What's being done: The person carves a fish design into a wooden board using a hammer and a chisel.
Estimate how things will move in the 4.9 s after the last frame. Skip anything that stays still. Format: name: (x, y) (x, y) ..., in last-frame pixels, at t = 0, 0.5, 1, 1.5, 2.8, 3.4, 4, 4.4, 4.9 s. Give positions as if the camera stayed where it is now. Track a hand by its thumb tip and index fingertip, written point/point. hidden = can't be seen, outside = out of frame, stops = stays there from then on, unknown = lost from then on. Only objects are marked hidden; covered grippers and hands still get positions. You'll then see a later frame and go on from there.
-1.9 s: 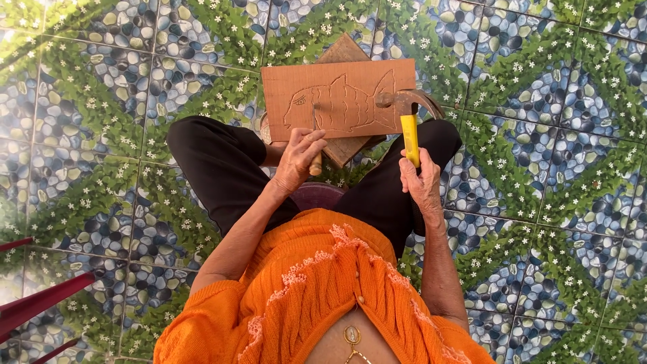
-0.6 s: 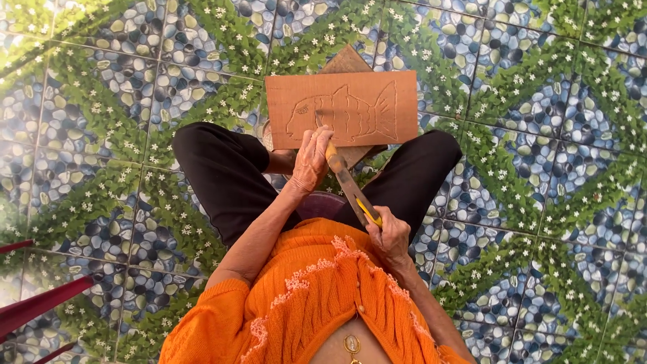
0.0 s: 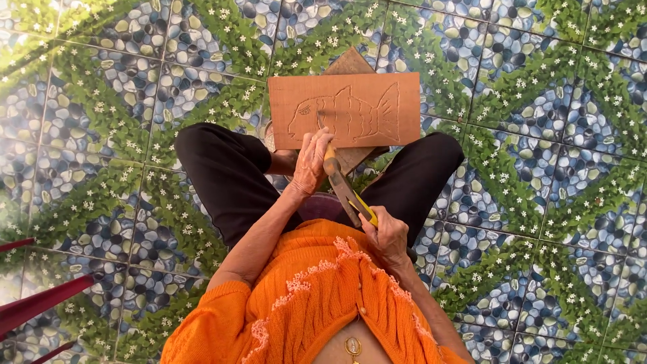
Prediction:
claw hammer with yellow and black handle: (365, 209) (368, 214) (364, 209) (369, 223) (387, 209) (370, 216) (351, 201) (346, 205) (340, 211)
wooden-handled chisel: (327, 143) (326, 143) (326, 141) (326, 142) (296, 135) (313, 141) stops
left hand: (337, 147)/(333, 134) (337, 142)/(331, 129) (334, 143)/(331, 131) (333, 144)/(331, 131) (307, 137)/(300, 124) (319, 144)/(320, 133) stops
right hand: (361, 215)/(368, 212) (363, 223)/(369, 213) (367, 218)/(369, 212) (366, 227)/(369, 220) (376, 213)/(386, 209) (362, 220)/(369, 213) (354, 209)/(360, 206) (351, 212)/(356, 207) (347, 218)/(354, 210)

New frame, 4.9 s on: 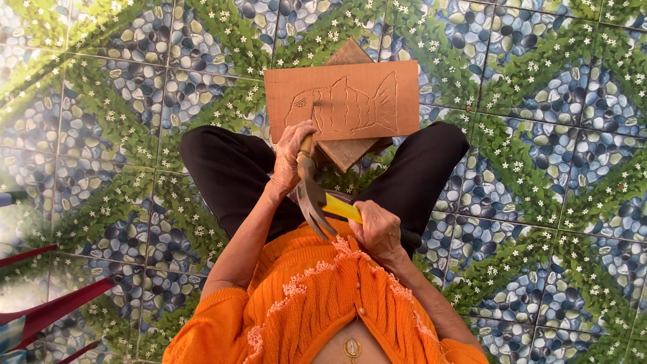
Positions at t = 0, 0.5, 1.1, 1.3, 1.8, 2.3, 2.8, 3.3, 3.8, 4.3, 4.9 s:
claw hammer with yellow and black handle: (342, 208) (385, 186) (349, 195) (353, 207) (349, 187) (354, 191) (349, 189) (345, 192) (344, 193) (348, 192) (350, 186)
wooden-handled chisel: (308, 136) (296, 129) (314, 134) (315, 133) (313, 128) (310, 129) (310, 128) (314, 131) (312, 128) stops
left hand: (315, 140)/(318, 129) (307, 130)/(303, 119) (322, 135)/(322, 122) (323, 136)/(322, 124) (323, 136)/(321, 119) (320, 131)/(319, 120) (319, 132)/(317, 119) (317, 137)/(319, 119) (317, 133)/(318, 114) (322, 135)/(322, 117) (316, 132)/(316, 117)
right hand: (349, 215)/(356, 207) (375, 194)/(387, 200) (355, 202)/(362, 197) (356, 215)/(365, 206) (355, 195)/(362, 190) (360, 196)/(364, 192) (360, 192)/(364, 186) (358, 196)/(362, 191) (355, 199)/(359, 190) (354, 197)/(361, 189) (358, 192)/(364, 186)

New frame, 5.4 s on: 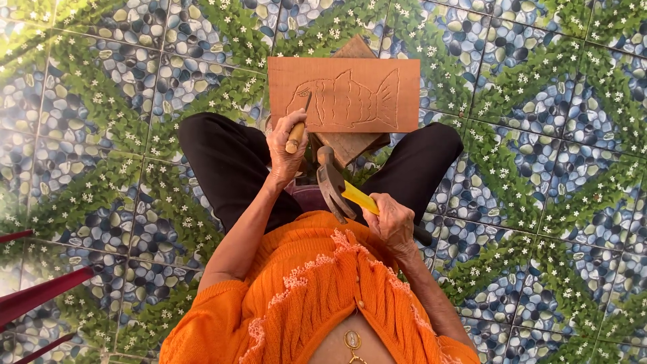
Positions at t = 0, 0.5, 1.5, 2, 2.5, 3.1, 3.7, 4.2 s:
claw hammer with yellow and black handle: (360, 198) (350, 208) (342, 189) (341, 198) (340, 196) (340, 202) (338, 199) (365, 184)
wooden-handled chisel: (299, 127) (305, 128) (313, 123) (312, 121) (313, 130) (313, 137) (317, 136) (291, 124)
left hand: (307, 127)/(306, 115) (312, 130)/(313, 117) (319, 131)/(322, 114) (318, 129)/(320, 112) (319, 130)/(315, 115) (321, 139)/(318, 124) (322, 138)/(323, 121) (303, 125)/(301, 112)
right hand: (364, 204)/(369, 199) (355, 216)/(361, 210) (350, 197)/(355, 191) (349, 203)/(354, 195) (348, 202)/(354, 196) (350, 207)/(354, 201) (349, 204)/(354, 199) (360, 197)/(372, 195)

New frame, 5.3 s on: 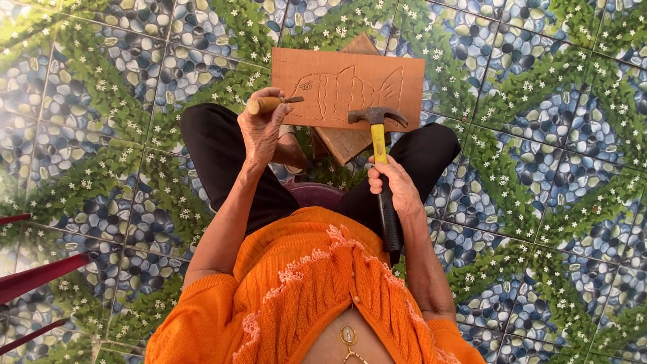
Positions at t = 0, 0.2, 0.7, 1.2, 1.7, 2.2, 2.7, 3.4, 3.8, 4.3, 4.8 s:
claw hammer with yellow and black handle: (380, 152) (379, 148) (379, 147) (380, 146) (381, 146) (387, 131) (366, 121) (363, 122) (368, 125) (365, 119) (373, 127)
wooden-handled chisel: (272, 103) (277, 92) (299, 83) (306, 87) (307, 88) (315, 83) (319, 83) (318, 81) (317, 79) (319, 78) (321, 76)
left hand: (287, 102)/(283, 96) (289, 90)/(285, 85) (308, 86)/(308, 72) (317, 92)/(320, 80) (317, 94)/(321, 81) (323, 89)/(327, 77) (336, 88)/(334, 87) (332, 88)/(335, 76) (335, 88)/(337, 88) (343, 88)/(342, 87) (340, 81)/(342, 80)
right hand: (375, 163)/(371, 158) (375, 159)/(370, 153) (375, 159)/(370, 155) (377, 158)/(371, 153) (378, 159)/(372, 154) (378, 148)/(377, 142) (367, 140)/(375, 132) stops

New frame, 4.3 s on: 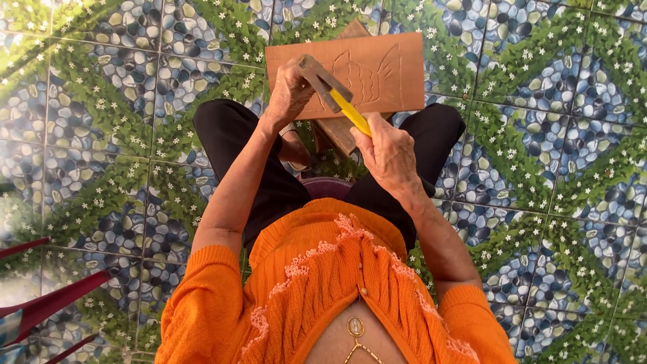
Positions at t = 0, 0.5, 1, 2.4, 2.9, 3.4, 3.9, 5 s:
claw hammer with yellow and black handle: (351, 112) (360, 119) (391, 120) (378, 123) (353, 113) (350, 111) (353, 106) (353, 120)
left hand: (327, 83)/(327, 82) (325, 76)/(326, 75) (313, 79)/(311, 68) (316, 83)/(316, 75) (323, 76)/(320, 73) (322, 79)/(321, 78) (320, 71)/(317, 71) (317, 77)/(320, 64)
right hand: (358, 131)/(364, 123) (359, 130)/(366, 125) (385, 137)/(391, 135) (375, 144)/(382, 137) (354, 131)/(362, 123) (356, 129)/(362, 125) (359, 122)/(368, 118) (356, 128)/(362, 126)

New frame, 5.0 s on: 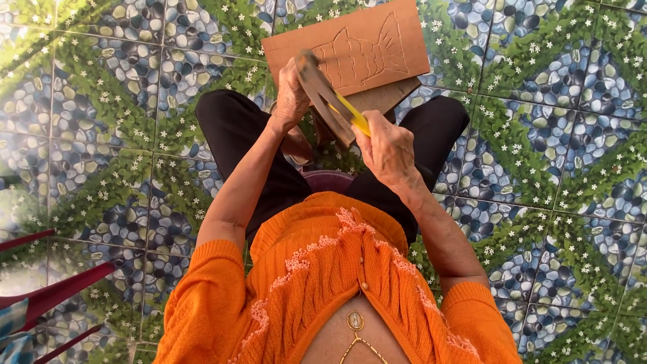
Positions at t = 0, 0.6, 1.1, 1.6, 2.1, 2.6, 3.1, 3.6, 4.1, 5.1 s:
claw hammer with yellow and black handle: (355, 116) (361, 103) (355, 22) (355, 55) (369, 66) (360, 126) (365, 118) (371, 112) (366, 123) (431, 68)
wooden-handled chisel: hidden (304, 80) (315, 87) (314, 102) (311, 100) (318, 98) (316, 89) (322, 91) (323, 88) (326, 82)
wooden board with fish carving: (347, 54) (347, 54) (342, 54) (345, 70) (350, 81) stops
left hand: (319, 72)/(322, 59) (318, 79)/(317, 65) (322, 90)/(322, 74) (324, 97)/(323, 84) (324, 99)/(323, 88) (335, 96)/(336, 96) (328, 90)/(328, 86) (331, 94)/(331, 85) (331, 92)/(330, 90) (330, 90)/(331, 82)
right hand: (358, 124)/(364, 122) (366, 116)/(372, 115) (358, 38)/(360, 48) (352, 70)/(358, 79) (371, 82)/(370, 90) (363, 142)/(369, 141) (368, 136)/(372, 136) (371, 130)/(374, 130) (367, 139)/(374, 127) (426, 93)/(424, 90)

